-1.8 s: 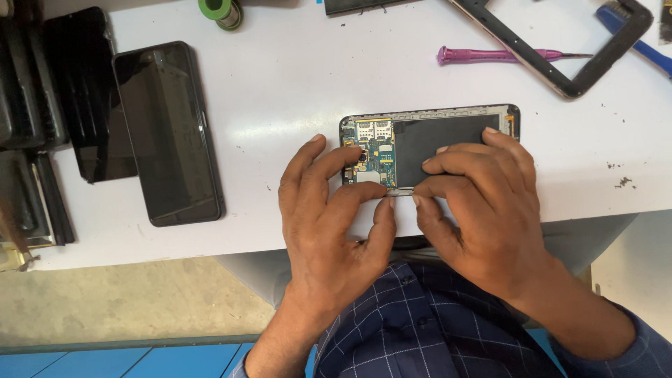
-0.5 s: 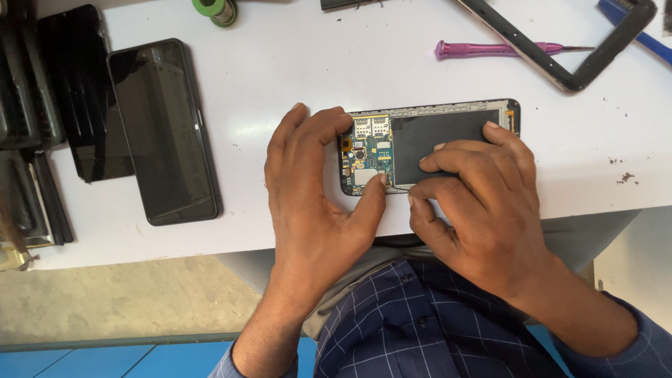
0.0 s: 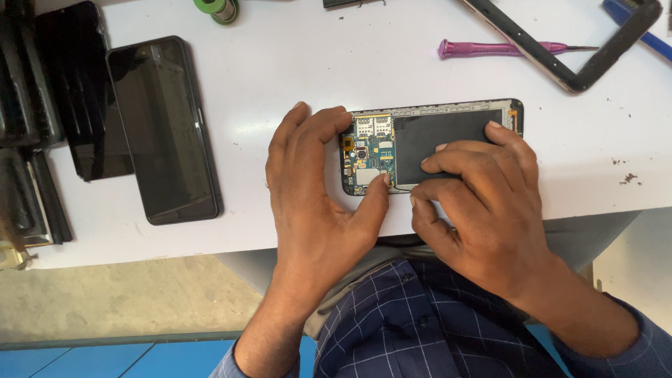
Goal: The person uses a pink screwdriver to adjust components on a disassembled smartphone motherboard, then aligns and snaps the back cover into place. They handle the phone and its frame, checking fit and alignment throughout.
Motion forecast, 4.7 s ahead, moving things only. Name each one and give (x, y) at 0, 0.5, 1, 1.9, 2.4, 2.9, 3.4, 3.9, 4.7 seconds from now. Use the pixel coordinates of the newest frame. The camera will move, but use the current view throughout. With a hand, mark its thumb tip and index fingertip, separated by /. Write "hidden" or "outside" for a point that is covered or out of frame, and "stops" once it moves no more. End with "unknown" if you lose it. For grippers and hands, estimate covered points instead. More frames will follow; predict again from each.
left hand: (378, 184)/(344, 123) (380, 186)/(342, 121) (379, 183)/(343, 115) (383, 184)/(351, 118) (381, 182)/(349, 117) (379, 183)/(348, 119) (385, 181)/(349, 116) (387, 181)/(349, 115) (386, 180)/(364, 118)

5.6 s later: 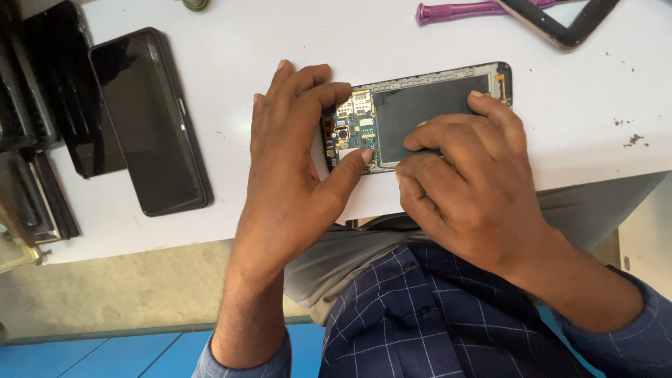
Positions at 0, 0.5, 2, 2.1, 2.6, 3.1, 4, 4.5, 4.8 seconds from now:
left hand: (361, 158)/(344, 97) (366, 161)/(343, 96) (365, 157)/(341, 89) (364, 157)/(340, 91) (364, 153)/(341, 86) (364, 152)/(341, 85) (364, 150)/(341, 83) (372, 154)/(342, 85) (381, 160)/(344, 88)
right hand: (398, 179)/(408, 177) (398, 180)/(408, 177) (396, 191)/(382, 169) (398, 189)/(382, 168) (403, 184)/(384, 163) (406, 186)/(385, 163) (414, 168)/(412, 152) (419, 164)/(419, 150) (414, 162)/(414, 148)

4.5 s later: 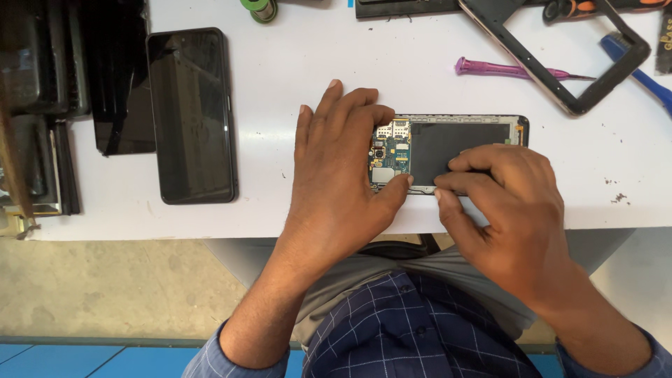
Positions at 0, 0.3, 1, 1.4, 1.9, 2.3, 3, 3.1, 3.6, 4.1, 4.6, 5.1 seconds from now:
left hand: (401, 181)/(385, 117) (407, 188)/(386, 119) (409, 184)/(386, 116) (408, 185)/(385, 117) (405, 187)/(385, 118) (405, 188)/(384, 118) (386, 180)/(380, 111) (384, 178)/(378, 109) (385, 179)/(376, 109) (380, 178)/(371, 106) (367, 200)/(386, 173) (374, 200)/(395, 155)
right hand: (441, 196)/(444, 183) (437, 194)/(440, 181) (468, 199)/(461, 181) (474, 212)/(463, 190) (493, 211)/(479, 194) (506, 214)/(488, 198) (541, 204)/(521, 189) (550, 208)/(529, 194) (534, 206)/(514, 195) (529, 209)/(514, 198) (470, 219)/(453, 194) (470, 203)/(464, 161)

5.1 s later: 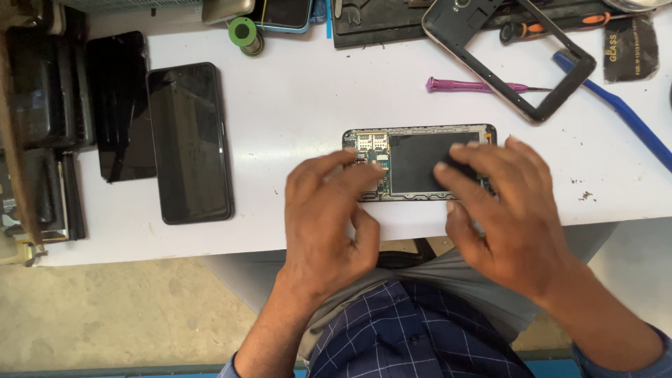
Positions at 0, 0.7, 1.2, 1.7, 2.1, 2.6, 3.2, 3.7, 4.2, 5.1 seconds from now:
disassembled smartphone: (420, 163) (421, 163) (408, 176) stops
black phone back frame: (508, 48) (508, 48) (513, 37) (523, 50) (435, 168) (407, 175) stops
left hand: (359, 211)/(375, 169) (362, 191)/(365, 146) (329, 189)/(319, 146) (324, 185)/(313, 143) (317, 192)/(303, 141) (321, 201)/(301, 148) (359, 206)/(330, 140) (366, 201)/(342, 135) (363, 207)/(320, 125) (354, 207)/(333, 133)
right hand: (450, 209)/(440, 171) (425, 208)/(445, 133) (511, 106)/(552, 16) (529, 124)/(587, 19) (473, 222)/(476, 127) (442, 229)/(438, 135) (446, 231)/(439, 135) (444, 228)/(438, 140) (447, 234)/(450, 142) (446, 221)/(449, 145)

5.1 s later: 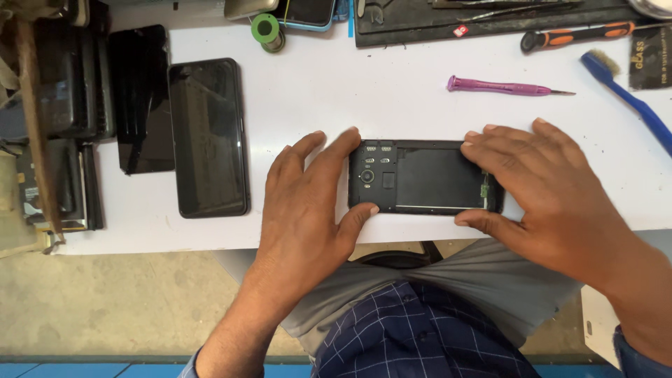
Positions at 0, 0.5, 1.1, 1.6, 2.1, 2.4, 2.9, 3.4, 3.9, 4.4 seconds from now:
disassembled smartphone: (425, 177) (423, 175) (426, 159) (435, 145) (436, 148) (437, 153) (437, 177) (438, 165) stops
black phone back frame: (425, 176) (423, 176) (426, 155) (435, 141) (436, 146) (437, 151) (437, 176) (438, 164) stops
left hand: (370, 209)/(353, 134) (388, 221)/(371, 161) (393, 186)/(380, 142) (393, 155)/(387, 136) (406, 160)/(392, 148) (398, 170)/(400, 136) (382, 211)/(394, 185) (387, 213)/(394, 177) (384, 211)/(364, 131) (384, 210)/(366, 128)
right hand: (462, 226)/(468, 150) (456, 224)/(465, 162) (468, 191)/(480, 160) (474, 162)/(483, 139) (442, 156)/(455, 145) (444, 163)/(457, 150) (441, 218)/(448, 199) (434, 216)/(440, 198) (442, 212)/(446, 144) (437, 212)/(444, 140)

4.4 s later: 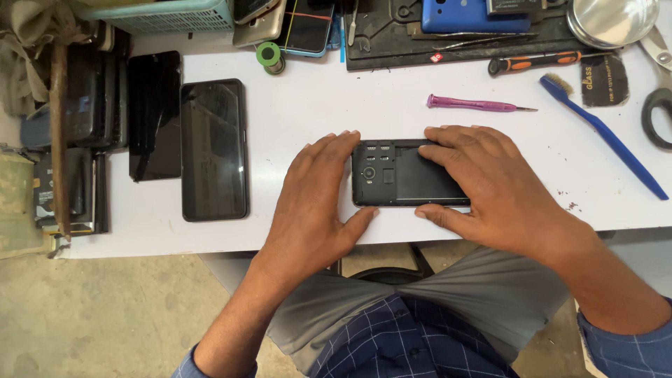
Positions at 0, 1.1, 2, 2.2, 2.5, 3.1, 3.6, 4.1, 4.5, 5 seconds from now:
blue phone cover with battery: (476, 14) outside outside outside outside outside outside outside outside outside
left hand: (372, 213)/(355, 137) (409, 3)/outside (433, 4)/outside (439, 9)/outside (459, 46)/(453, 29) (448, 12)/(433, 13) outside outside outside outside
right hand: (421, 215)/(424, 149) (501, 16)/outside (505, 10)/outside outside outside outside (495, 33)/outside (491, 29)/outside (408, 52)/(395, 39) (364, 45)/(366, 38)

